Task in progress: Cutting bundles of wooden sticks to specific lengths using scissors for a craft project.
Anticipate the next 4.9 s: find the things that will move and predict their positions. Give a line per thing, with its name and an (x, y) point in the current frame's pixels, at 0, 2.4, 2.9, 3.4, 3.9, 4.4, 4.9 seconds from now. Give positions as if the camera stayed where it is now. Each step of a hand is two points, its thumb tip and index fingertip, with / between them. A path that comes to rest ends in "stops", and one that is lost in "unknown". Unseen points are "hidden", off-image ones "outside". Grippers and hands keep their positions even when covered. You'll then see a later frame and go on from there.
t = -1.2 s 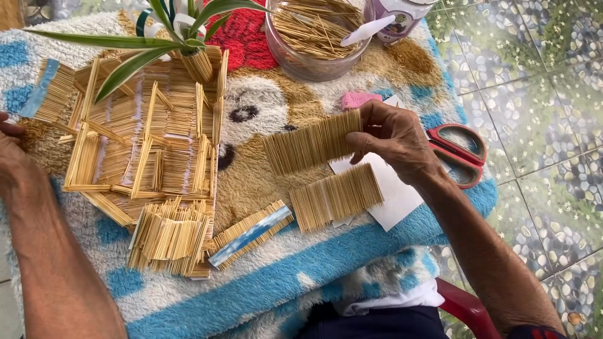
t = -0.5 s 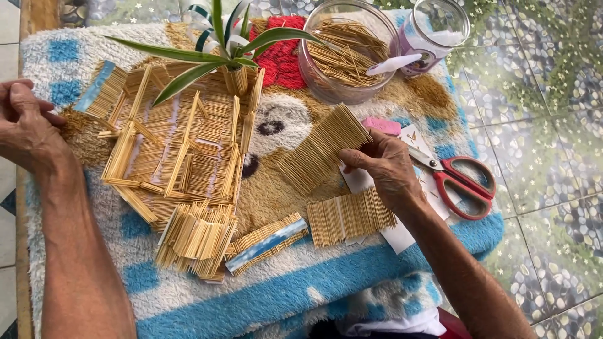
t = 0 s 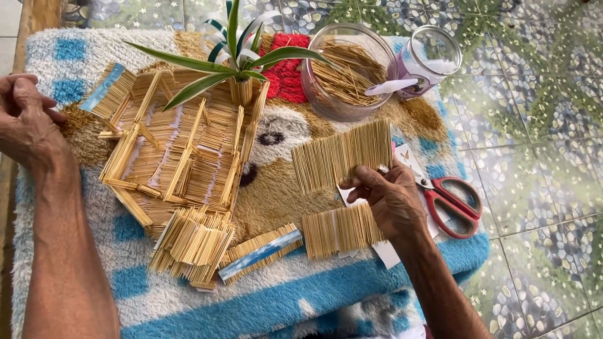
flat panel of wooden sticks: (342, 156) (459, 174) (427, 158) (372, 146) (345, 128) (340, 131) (346, 132)
red-handled scissors: (431, 189) (431, 189) (431, 189) (402, 181) (409, 201) (377, 214) (374, 221)
left hand: (16, 82)/(35, 81) (197, 206)/(190, 176) (413, 159)/(404, 147) (374, 139)/(364, 128) (348, 129)/(337, 118) (339, 128)/(329, 143) (351, 132)/(338, 121)
right hand: (357, 172)/(361, 164) (455, 202)/(448, 195) (429, 187)/(423, 173) (468, 208)/(473, 186) (457, 234)/(460, 214) (415, 252)/(414, 220) (409, 263)/(408, 224)

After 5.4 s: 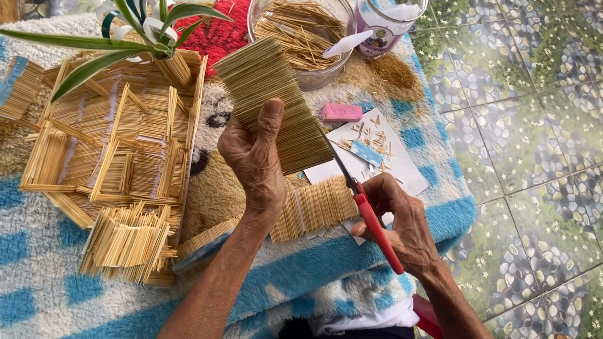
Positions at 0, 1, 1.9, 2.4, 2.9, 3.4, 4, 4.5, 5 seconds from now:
flat panel of wooden sticks: (273, 105) (273, 107) (291, 113) (292, 111) (312, 124) (316, 129) (317, 149) (320, 152) (324, 155)
red-handled scissors: (359, 195) (355, 196) (353, 189) (360, 178) (363, 168) stops
left hand: (279, 101)/(271, 96) (280, 99)/(274, 97) (294, 106)/(287, 100) (292, 103)/(288, 99) (317, 115)/(308, 107) (320, 124)/(314, 117) (312, 105)/(304, 98) (314, 109)/(310, 105) (316, 112)/(313, 109)
right hand: (346, 234)/(359, 196) (347, 220)/(358, 203) (340, 208)/(352, 198) (356, 221)/(353, 189) (357, 209)/(354, 176) (354, 194)/(356, 183) (360, 207)/(355, 184) (365, 213)/(356, 183) (365, 209)/(358, 182)

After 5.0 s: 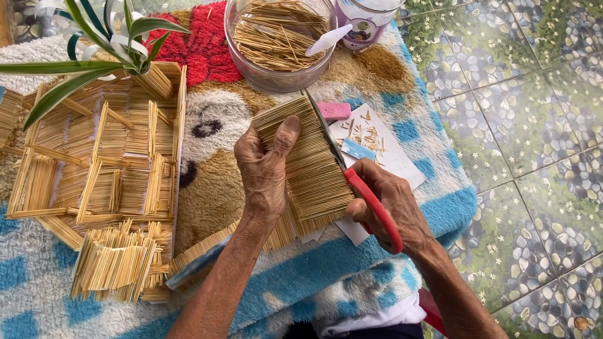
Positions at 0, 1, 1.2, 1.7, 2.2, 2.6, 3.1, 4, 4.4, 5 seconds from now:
flat panel of wooden sticks: (305, 158) (313, 163) (313, 164) (313, 165) (298, 155) (280, 142) (281, 138) (296, 152) (296, 158) (292, 156)
red-handled scissors: (348, 171) (351, 165) (351, 165) (350, 166) (388, 149) (403, 139) (409, 143) stops
small pink block: (333, 111) (333, 111) (333, 111) (333, 111) (333, 111) (333, 111) (334, 112) (309, 92) (318, 99) (331, 114)
left hand: (292, 115)/(290, 112) (312, 123)/(304, 117) (311, 124)/(304, 118) (312, 124)/(307, 120) (282, 111)/(282, 112) (263, 109)/(273, 109) (266, 108)/(274, 102) (288, 109)/(290, 116) (293, 117)/(290, 127) (284, 115)/(282, 115)
right hand: (351, 211)/(346, 182) (357, 202)/(341, 187) (356, 201)/(344, 186) (346, 192)/(341, 189) (387, 174)/(400, 163) (412, 160)/(429, 140) (354, 116)/(355, 101) (326, 99)/(320, 66) (332, 107)/(323, 81) (343, 123)/(333, 97)

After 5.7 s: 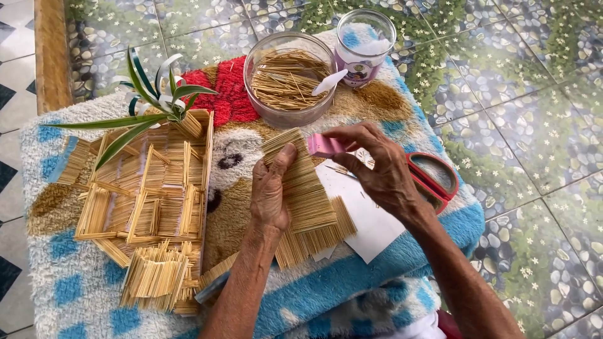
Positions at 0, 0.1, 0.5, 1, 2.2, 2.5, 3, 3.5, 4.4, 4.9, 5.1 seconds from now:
flat panel of wooden sticks: (301, 182) (299, 180) (296, 177) (295, 177) (295, 178) (290, 177) (279, 175) (279, 176) (284, 181) stops
red-handled scissors: (412, 169) (412, 169) (412, 169) (412, 169) (395, 161) (400, 160) (341, 186) (327, 180) stops
small pink block: (326, 145) (316, 146) (327, 129) (303, 147) (343, 203) stops
left hand: (291, 146)/(292, 148) (293, 145)/(295, 149) (287, 146)/(288, 147) (284, 157)/(280, 154) (291, 157)/(294, 148) (286, 155)/(286, 146) (280, 150)/(276, 142) (280, 146)/(273, 138) (277, 144)/(278, 152) stops
right hand: (329, 155)/(324, 132) (323, 155)/(318, 131) (327, 140)/(328, 119) (305, 160)/(307, 139) (409, 193)/(415, 169) (416, 199)/(414, 180) (336, 231)/(350, 189) (325, 229)/(331, 185) (326, 223)/(331, 193) (323, 220)/(332, 189) (326, 217)/(334, 190)

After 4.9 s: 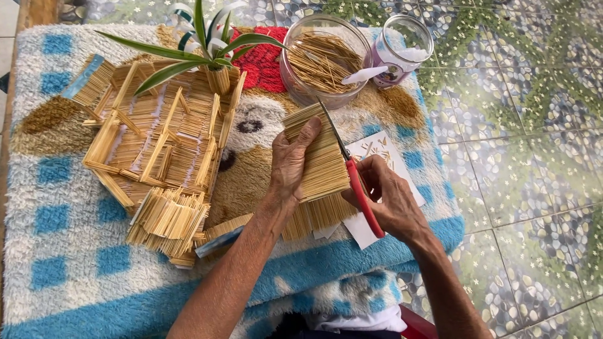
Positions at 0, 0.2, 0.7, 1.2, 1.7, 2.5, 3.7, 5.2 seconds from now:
flat panel of wooden sticks: (318, 153) (319, 154) (318, 154) (321, 155) (322, 159) (328, 159) (343, 141) (326, 122)
red-handled scissors: (350, 162) (350, 163) (349, 164) (352, 165) (353, 165) (403, 160) (423, 157) (443, 165)
left hand: (325, 114)/(320, 124) (326, 117)/(320, 126) (328, 119)/(323, 125) (328, 121)/(324, 127) (339, 124)/(334, 130) (332, 123)/(325, 126) (358, 120)/(348, 129) (350, 145)/(348, 129)
right hand: (347, 199)/(355, 175) (348, 197)/(355, 176) (342, 196)/(349, 179) (353, 197)/(354, 178) (353, 189)/(353, 179) (400, 176)/(414, 166) (367, 160)/(364, 159) (418, 197)/(433, 167)

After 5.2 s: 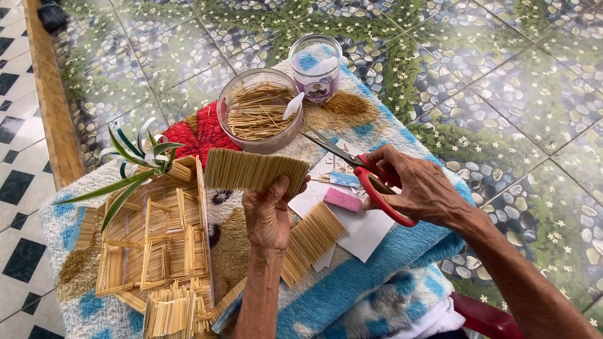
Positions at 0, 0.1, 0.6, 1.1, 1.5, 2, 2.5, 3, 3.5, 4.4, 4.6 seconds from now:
flat panel of wooden sticks: (256, 173) (256, 173) (262, 175) (266, 175) (268, 174) (272, 174) (269, 170) (275, 177) (272, 184) (278, 187) (282, 186)
red-handled scissors: (362, 167) (360, 167) (349, 176) (351, 177) (352, 178) (357, 176) (376, 164) stops
small pink block: (342, 200) (342, 200) (342, 200) (342, 200) (342, 200) (342, 200) (342, 200) (337, 180) (321, 186) (322, 155) (326, 147)
left hand: (287, 181)/(281, 168) (288, 181)/(281, 167) (291, 183)/(280, 169) (295, 185)/(282, 171) (296, 184)/(286, 172) (298, 180)/(287, 168) (282, 176)/(278, 175) (279, 179)/(278, 182) (282, 175)/(280, 178) (282, 171)/(283, 181) (285, 173)/(286, 184)
right hand: (359, 204)/(368, 165) (357, 209)/(366, 161) (352, 214)/(353, 163) (354, 212)/(354, 165) (353, 204)/(355, 170) (359, 196)/(367, 180) (378, 182)/(384, 162) (336, 192)/(331, 172) (324, 193)/(312, 179) (317, 170)/(304, 159) (314, 165)/(303, 156)

